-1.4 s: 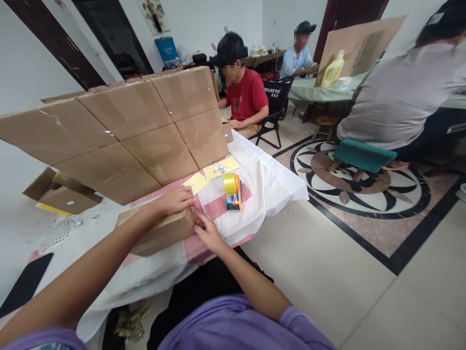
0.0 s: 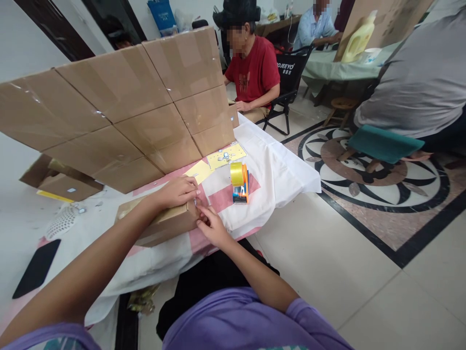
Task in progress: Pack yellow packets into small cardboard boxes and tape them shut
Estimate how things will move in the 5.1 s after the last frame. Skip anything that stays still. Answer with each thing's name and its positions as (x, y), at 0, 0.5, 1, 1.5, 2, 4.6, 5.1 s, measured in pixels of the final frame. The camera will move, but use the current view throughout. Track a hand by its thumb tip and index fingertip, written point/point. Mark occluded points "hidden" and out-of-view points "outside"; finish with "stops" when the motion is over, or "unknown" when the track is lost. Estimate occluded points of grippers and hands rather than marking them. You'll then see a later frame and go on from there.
small cardboard box: (162, 221) (162, 220) (161, 219) (163, 217) (159, 219) (247, 125) (247, 125)
small cardboard box: (64, 181) (64, 181) (64, 181) (64, 181) (64, 181) (45, 174) (67, 200)
left hand: (200, 192)/(199, 200) (201, 192)/(196, 201) (200, 193)/(196, 201) (200, 193)/(198, 201) (194, 189)/(206, 191) (72, 170)/(73, 168) unknown
right hand: (197, 222)/(194, 206) (200, 219)/(198, 202) (198, 215)/(205, 193) (198, 201)/(202, 189) (191, 220)/(204, 182) (262, 182)/(267, 178) (264, 181)/(266, 178)

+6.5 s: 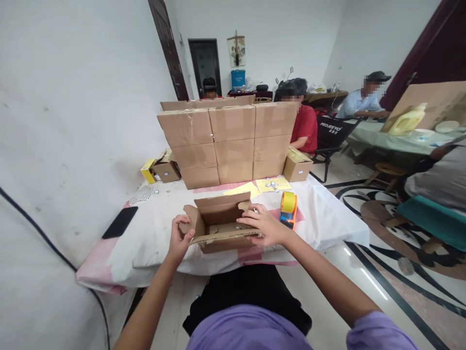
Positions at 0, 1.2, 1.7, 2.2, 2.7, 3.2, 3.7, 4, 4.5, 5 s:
small cardboard box: (222, 224) (246, 243) (239, 234) (228, 223) (231, 218) (230, 222) (230, 217) (230, 216) (230, 217) (233, 217)
yellow packet: (149, 172) (150, 163) (142, 163) (198, 190) (232, 211) (230, 212) (230, 212) (230, 212) hidden hidden
orange tape dispenser with yellow tape: (288, 208) (288, 208) (288, 208) (288, 208) (288, 208) (288, 208) (288, 208) (288, 208) (288, 208) (284, 220)
left hand: (193, 227)/(193, 222) (157, 168)/(152, 167) (139, 171)/(134, 168) (182, 215)/(179, 204) (211, 221)/(215, 218) (206, 222)/(210, 214) (213, 227)/(210, 217) (211, 218)/(204, 198) (229, 228)/(224, 212) (249, 227)/(245, 217)

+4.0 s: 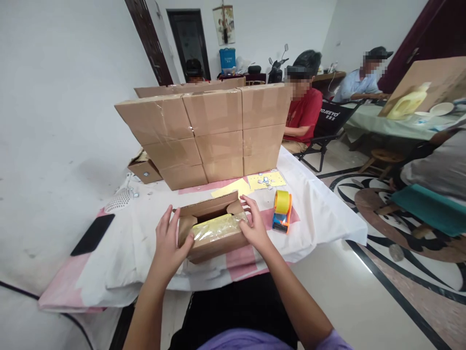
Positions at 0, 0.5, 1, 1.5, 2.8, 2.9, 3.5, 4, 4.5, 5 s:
small cardboard box: (213, 229) (214, 229) (215, 234) (212, 241) (212, 241) (212, 241) (212, 241) (210, 240) (211, 234) (212, 230)
orange tape dispenser with yellow tape: (282, 210) (281, 210) (276, 228) (273, 243) (282, 211) (275, 214) (277, 209) stops
left hand: (191, 232)/(181, 208) (214, 242)/(208, 222) (235, 244)/(231, 230) (267, 260)/(266, 264) (216, 263)/(209, 242) (216, 262)/(200, 236) (215, 274)/(193, 245) (209, 249)/(202, 224) (211, 247)/(206, 223) (237, 244)/(238, 223)
right hand: (242, 220)/(241, 197) (281, 204)/(293, 197) (277, 219)/(271, 218) (293, 242)/(279, 255) (283, 197)/(279, 201) (275, 196)/(273, 200) (232, 262)/(232, 268) (214, 218)/(221, 225) (232, 213)/(237, 217) (235, 212)/(238, 212)

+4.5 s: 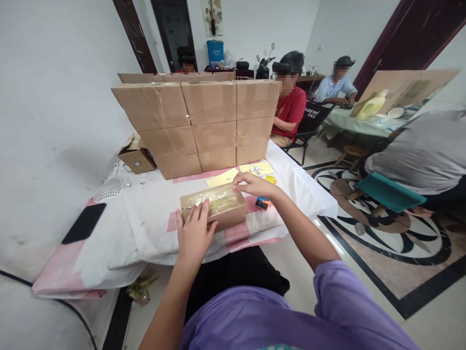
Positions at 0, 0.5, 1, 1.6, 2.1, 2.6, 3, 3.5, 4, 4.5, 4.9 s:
small white sticker: hidden hidden hidden hidden hidden (254, 167) (261, 175) (238, 206) stops
left hand: (213, 221)/(208, 201) (235, 217)/(236, 200) (240, 214)/(243, 203) (238, 214)/(242, 203) (240, 211)/(242, 202) (240, 208)/(242, 201) (239, 211)/(239, 203) (240, 213)/(239, 204) stops
right hand: (232, 189)/(236, 193) (232, 193)/(234, 193) (265, 159)/(265, 160) (258, 168)/(257, 169) (260, 167)/(256, 163) (255, 163)/(253, 164) (265, 175)/(264, 175) (247, 207)/(243, 206) (248, 210)/(241, 205) (247, 211)/(245, 200) (245, 211)/(244, 199)

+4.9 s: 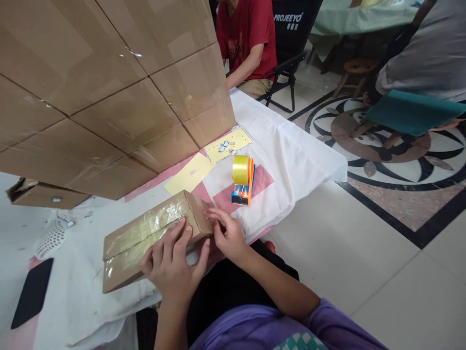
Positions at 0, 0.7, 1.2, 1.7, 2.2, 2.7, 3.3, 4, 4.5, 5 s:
small cardboard box: (156, 240) (157, 240) (152, 241) (150, 240) (146, 239) hidden (233, 88) (210, 86) stops
small cardboard box: (47, 194) (47, 194) (47, 194) (47, 194) (47, 194) (47, 194) (47, 194) (21, 190) (11, 188) outside
small white sticker: (205, 215) (207, 215) (206, 216) hidden hidden hidden hidden (253, 110) stops
left hand: (205, 237)/(191, 225) (204, 237)/(192, 225) (203, 237)/(192, 225) (204, 235)/(193, 225) (179, 264)/(184, 241) (177, 251)/(179, 244) (186, 243)/(186, 240) (49, 186)/(21, 189) (2, 169)/(1, 170) outside
right hand: (214, 223)/(206, 209) (216, 224)/(212, 218) (215, 225)/(211, 216) (215, 222)/(211, 209) (194, 267)/(189, 199) (248, 162)/(283, 101) (248, 119)/(266, 92) (278, 121)/(295, 109) unknown

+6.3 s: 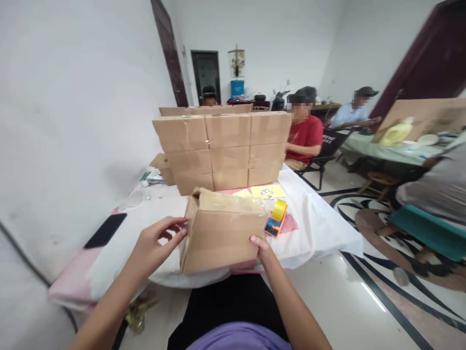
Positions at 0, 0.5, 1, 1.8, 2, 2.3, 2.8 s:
small cardboard box: (224, 231) (231, 245) (231, 250) (232, 256) stops
small white sticker: (186, 226) (191, 241) (193, 249) (188, 252) (187, 253) stops
left hand: (187, 228)/(187, 222) (195, 245)/(194, 241) (196, 251)/(195, 247) (195, 257)/(189, 258) (193, 258)/(186, 257) (192, 256)/(186, 250) (193, 257)/(188, 256)
right hand: (249, 237)/(245, 219) (253, 246)/(249, 225) (255, 248)/(248, 234) (254, 254)/(247, 233) stops

